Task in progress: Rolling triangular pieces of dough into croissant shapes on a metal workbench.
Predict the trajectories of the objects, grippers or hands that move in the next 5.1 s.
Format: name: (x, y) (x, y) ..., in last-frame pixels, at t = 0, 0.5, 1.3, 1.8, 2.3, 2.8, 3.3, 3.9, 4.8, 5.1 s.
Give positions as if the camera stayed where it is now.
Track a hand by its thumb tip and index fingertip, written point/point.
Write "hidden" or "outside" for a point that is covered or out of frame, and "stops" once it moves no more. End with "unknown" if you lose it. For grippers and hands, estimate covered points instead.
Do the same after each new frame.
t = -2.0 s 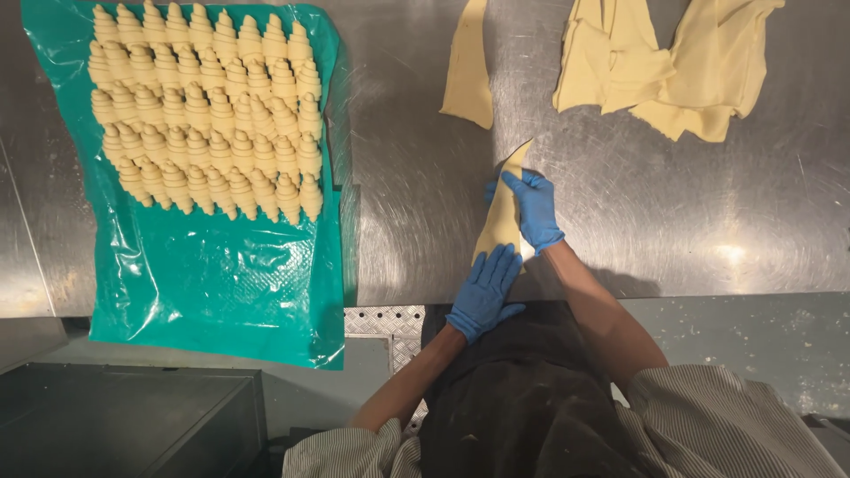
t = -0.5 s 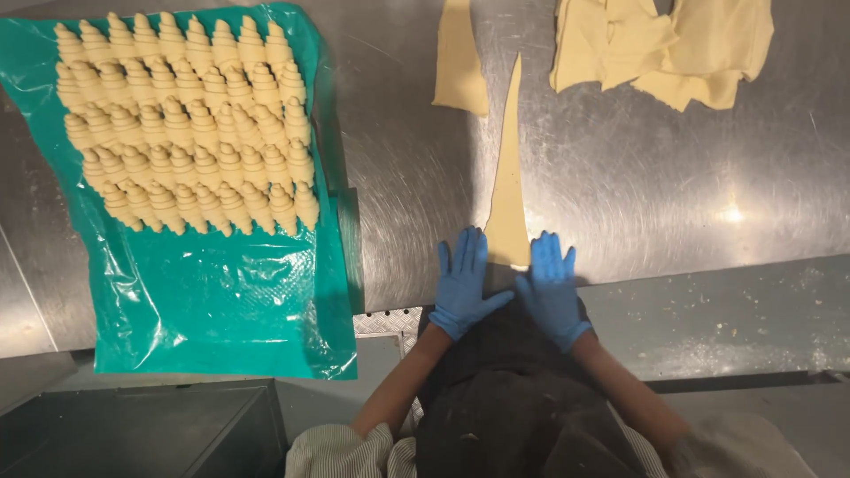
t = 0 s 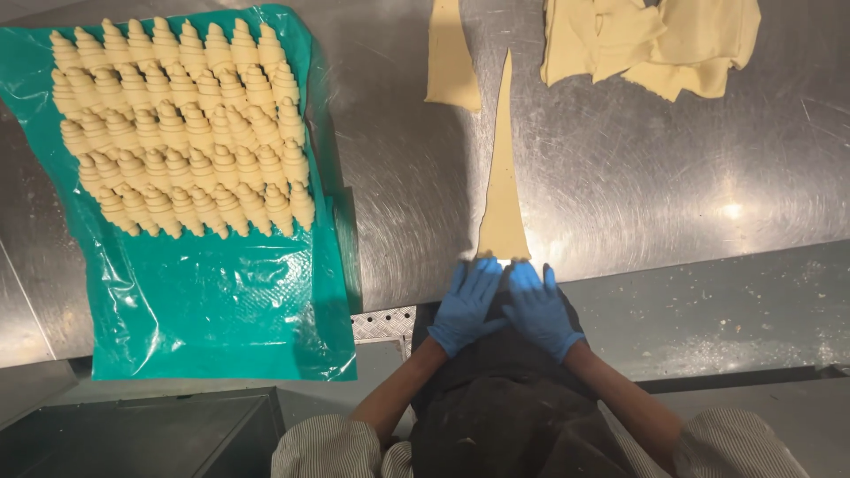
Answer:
dough triangle shaped into a croissant: (502, 199) (499, 195) (488, 191) (486, 207) (488, 209) (483, 194) (507, 214) (534, 234) (546, 224) (547, 226)
left hand: (509, 323)/(496, 267) (500, 284)/(497, 246) (500, 263)/(483, 216) (481, 241)/(483, 218) (484, 235)/(482, 201) (483, 217)/(477, 174) (488, 218)/(501, 199) (529, 241)/(538, 217) (536, 242)/(546, 215) (536, 241)/(549, 214)
right hand: (505, 309)/(513, 269) (492, 283)/(503, 249) (493, 256)/(495, 217) (496, 244)/(488, 225) (492, 232)/(491, 211) (501, 218)/(510, 179) (522, 236)/(509, 176) (551, 251)/(534, 183) (569, 243)/(557, 189) (573, 245)/(559, 191)

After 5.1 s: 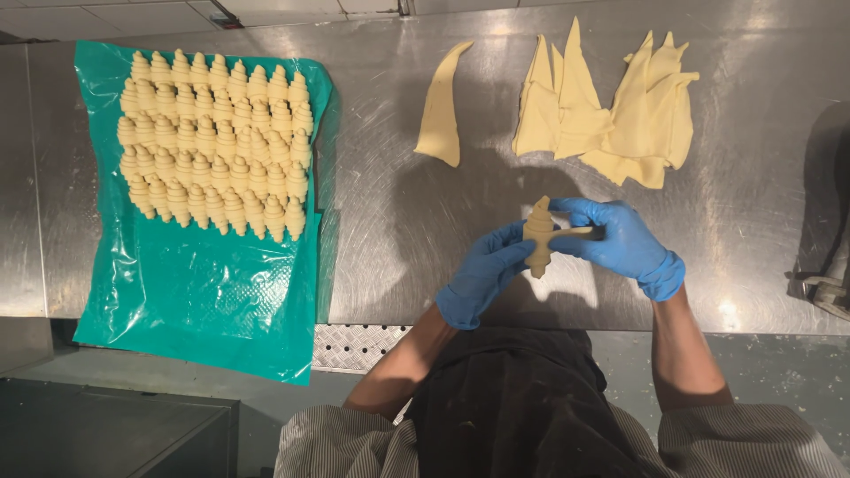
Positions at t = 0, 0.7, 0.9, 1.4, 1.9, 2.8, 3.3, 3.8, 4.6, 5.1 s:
dough triangle shaped into a croissant: (538, 236) (534, 230) (539, 230) (541, 232) (538, 232) (123, 243) (117, 218) (137, 219) (143, 203) (143, 203)
left hand: (526, 244)/(540, 226) (526, 239)/(537, 222) (526, 239)/(540, 223) (527, 238)/(542, 220) (524, 240)/(537, 220) (139, 244)/(122, 240) (132, 224)/(106, 219) (149, 230)/(125, 219) (393, 240)/(376, 213) (506, 278)/(494, 245)
right hand: (557, 248)/(550, 202) (553, 244)/(544, 196) (558, 241)/(552, 194) (565, 238)/(561, 190) (560, 231)/(555, 196) (440, 227)/(432, 208) (434, 220)/(429, 202) (456, 227)/(454, 208) (673, 189)/(687, 180) (628, 167)/(662, 151)

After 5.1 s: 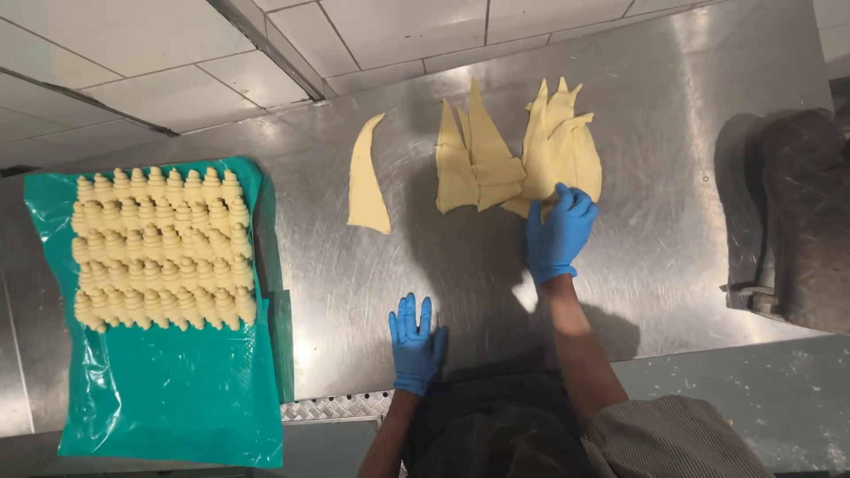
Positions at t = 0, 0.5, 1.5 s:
flat dough triangle: (575, 158) (579, 156) (558, 114)
left hand: (445, 328)/(426, 298) (448, 328)/(429, 298) (451, 299)/(440, 268)
right hand: (534, 202)/(560, 183) (540, 188)/(561, 183) (572, 93)/(574, 86)

